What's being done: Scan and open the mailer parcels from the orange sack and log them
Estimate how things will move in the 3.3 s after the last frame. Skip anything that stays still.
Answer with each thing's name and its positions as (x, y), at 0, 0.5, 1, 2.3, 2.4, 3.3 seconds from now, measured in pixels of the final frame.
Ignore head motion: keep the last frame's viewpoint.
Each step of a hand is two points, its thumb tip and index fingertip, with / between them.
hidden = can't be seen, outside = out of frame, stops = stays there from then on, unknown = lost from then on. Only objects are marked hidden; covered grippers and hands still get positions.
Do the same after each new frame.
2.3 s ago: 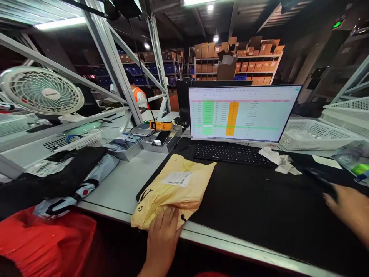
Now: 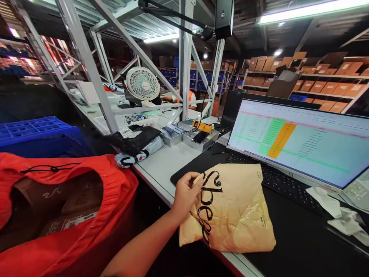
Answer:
yellow mailer with black lettering: (228, 208) (239, 215) (222, 213) (228, 227) (225, 220) (230, 193)
slim black utility knife: hidden (269, 197) hidden (357, 254) stops
left hand: (204, 179)/(203, 180) (205, 189)/(206, 194) (208, 186)/(206, 175) (218, 185)/(206, 193) (214, 175)/(204, 184) (210, 149)/(199, 159)

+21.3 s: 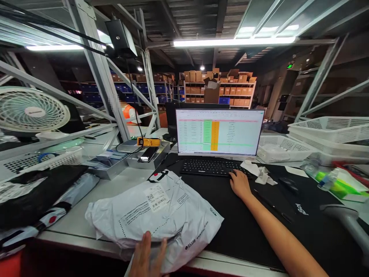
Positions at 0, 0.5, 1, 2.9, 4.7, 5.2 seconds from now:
gray handheld barcode scanner: (347, 219) (347, 219) hidden (310, 196) (338, 217) (338, 217)
large pale gray mailer: hidden hidden (159, 226) (169, 235) hidden hidden

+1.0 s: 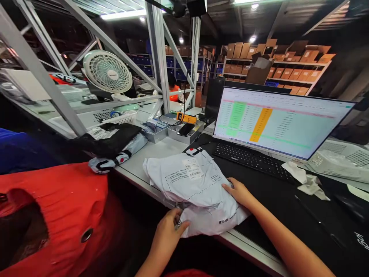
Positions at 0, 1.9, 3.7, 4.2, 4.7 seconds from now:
large pale gray mailer: (193, 191) (201, 201) hidden hidden hidden
left hand: (186, 220)/(183, 217) (163, 186)/(160, 180) unknown

